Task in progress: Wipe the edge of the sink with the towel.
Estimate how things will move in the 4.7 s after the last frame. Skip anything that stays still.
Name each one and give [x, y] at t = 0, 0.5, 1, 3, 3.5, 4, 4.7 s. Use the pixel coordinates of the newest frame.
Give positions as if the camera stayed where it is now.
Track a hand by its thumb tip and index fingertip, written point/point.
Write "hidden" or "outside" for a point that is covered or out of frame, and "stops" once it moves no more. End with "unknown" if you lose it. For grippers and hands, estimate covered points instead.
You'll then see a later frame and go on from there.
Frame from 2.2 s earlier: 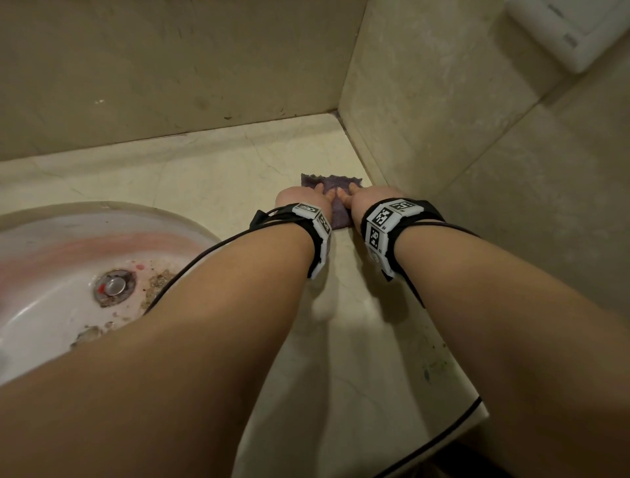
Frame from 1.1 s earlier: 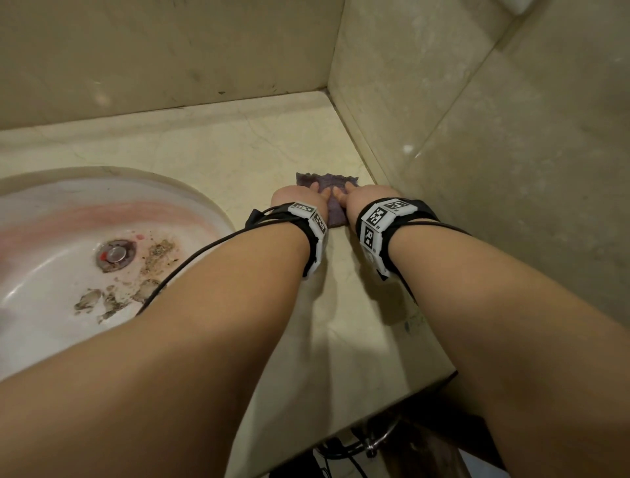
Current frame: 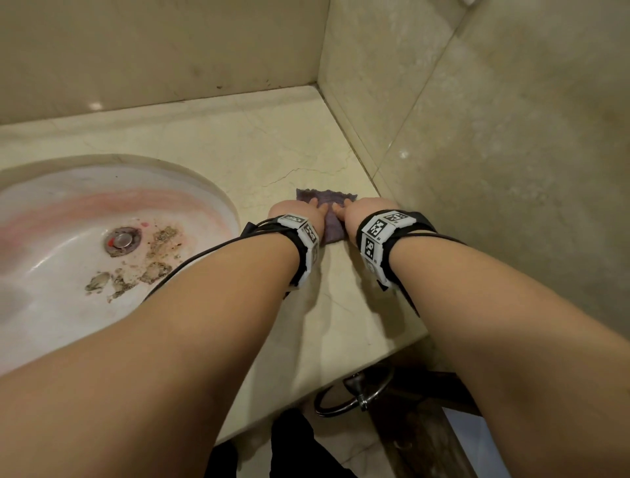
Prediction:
purple towel: [329, 211] [334, 202] [328, 210] [374, 251] [387, 274] [384, 290] [392, 275]
left hand: [317, 230]/[321, 200] [314, 192]/[307, 192] [320, 213]/[312, 190] unknown
right hand: [351, 234]/[335, 199] [356, 181]/[343, 178] [344, 217]/[336, 199] [390, 243]/[379, 231] [404, 282]/[394, 261] [400, 287]/[395, 268] [389, 243]/[392, 240]

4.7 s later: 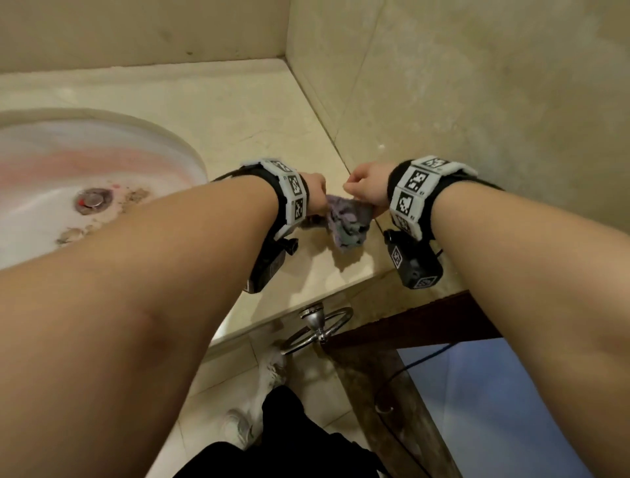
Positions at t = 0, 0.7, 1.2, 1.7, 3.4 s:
purple towel: [345, 219] [341, 240] [337, 246] [348, 263] [334, 196]
left hand: [323, 208]/[318, 197] [331, 235]/[316, 220] [324, 237]/[330, 222] [329, 266]/[329, 249] [313, 193]/[314, 186]
right hand: [341, 187]/[346, 189] [360, 226]/[347, 208] [357, 254]/[345, 229] [364, 262]/[356, 246] [350, 190]/[349, 179]

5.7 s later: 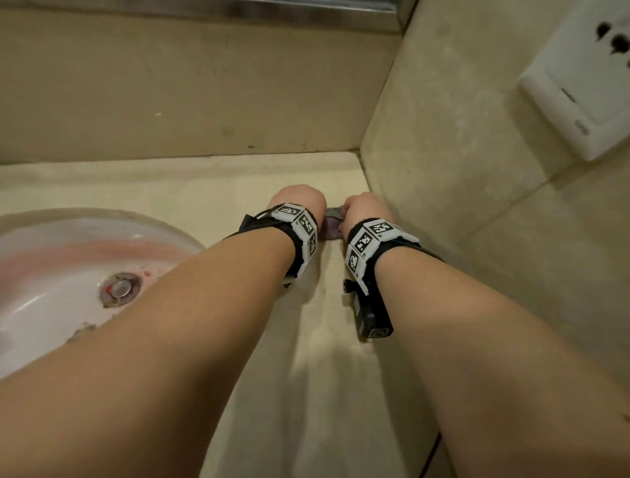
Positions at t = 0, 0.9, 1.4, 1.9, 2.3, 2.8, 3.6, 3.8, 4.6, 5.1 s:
purple towel: [333, 223] [327, 160] [337, 158] [316, 160] [264, 161] [215, 163] [55, 167] [34, 168] [43, 186] [57, 239]
left hand: [304, 215]/[300, 218] [316, 152]/[309, 153] [321, 155]/[315, 162] [299, 152]/[294, 160] [243, 155]/[241, 164] [194, 155]/[191, 166] [21, 163]/[34, 160] [2, 179]/[11, 147] [1, 207]/[14, 201] outside/[11, 237]
right hand: [345, 221]/[345, 214] [331, 159]/[338, 155] [349, 161]/[350, 171] [323, 161]/[333, 167] [267, 160]/[280, 169] [224, 162]/[239, 167] [58, 166]/[84, 171] [44, 167]/[66, 170] [73, 182]/[69, 186] [73, 237]/[73, 228]

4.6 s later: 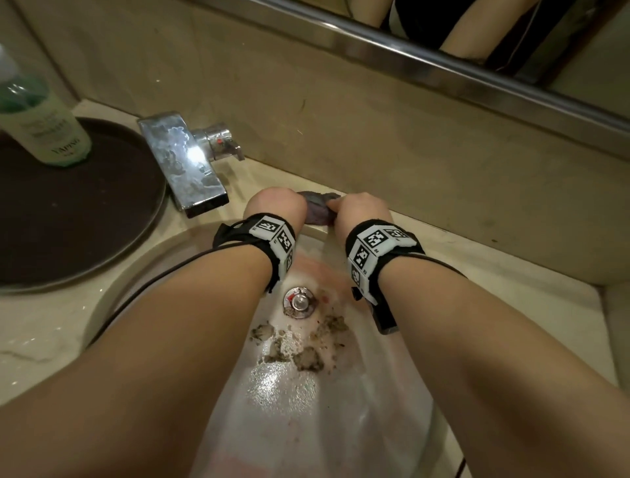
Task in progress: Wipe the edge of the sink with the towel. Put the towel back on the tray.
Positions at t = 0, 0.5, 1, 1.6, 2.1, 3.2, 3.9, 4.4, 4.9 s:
purple towel: [317, 208] [341, 278] [134, 342] outside outside outside outside outside outside
left hand: [285, 215]/[286, 208] [301, 265]/[303, 256] [70, 332]/[97, 307] outside outside outside outside outside outside
right hand: [344, 217]/[330, 213] [364, 289]/[350, 271] [145, 359]/[149, 332] outside outside outside outside outside outside

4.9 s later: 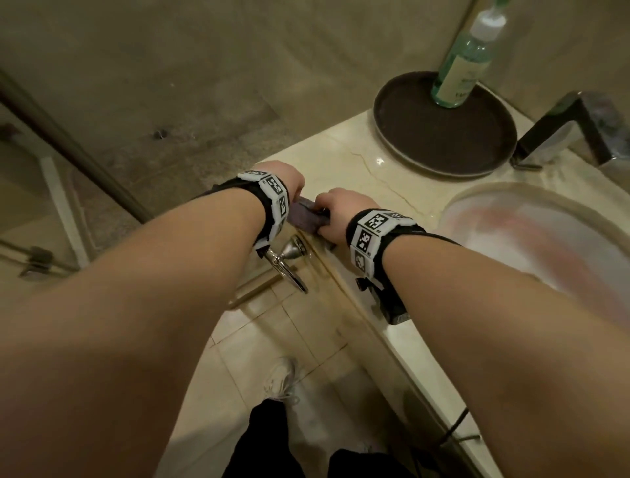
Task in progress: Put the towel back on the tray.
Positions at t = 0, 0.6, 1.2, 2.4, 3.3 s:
purple towel: [307, 215] [353, 151] [528, 35] [423, 133] [418, 134]
left hand: [278, 204]/[282, 195] [321, 146]/[325, 129] [518, 24]/outside [418, 117]/[414, 115] [408, 119]/[407, 113]
right hand: [320, 224]/[314, 210] [376, 159]/[366, 135] outside [435, 129]/[440, 133] [433, 129]/[439, 134]

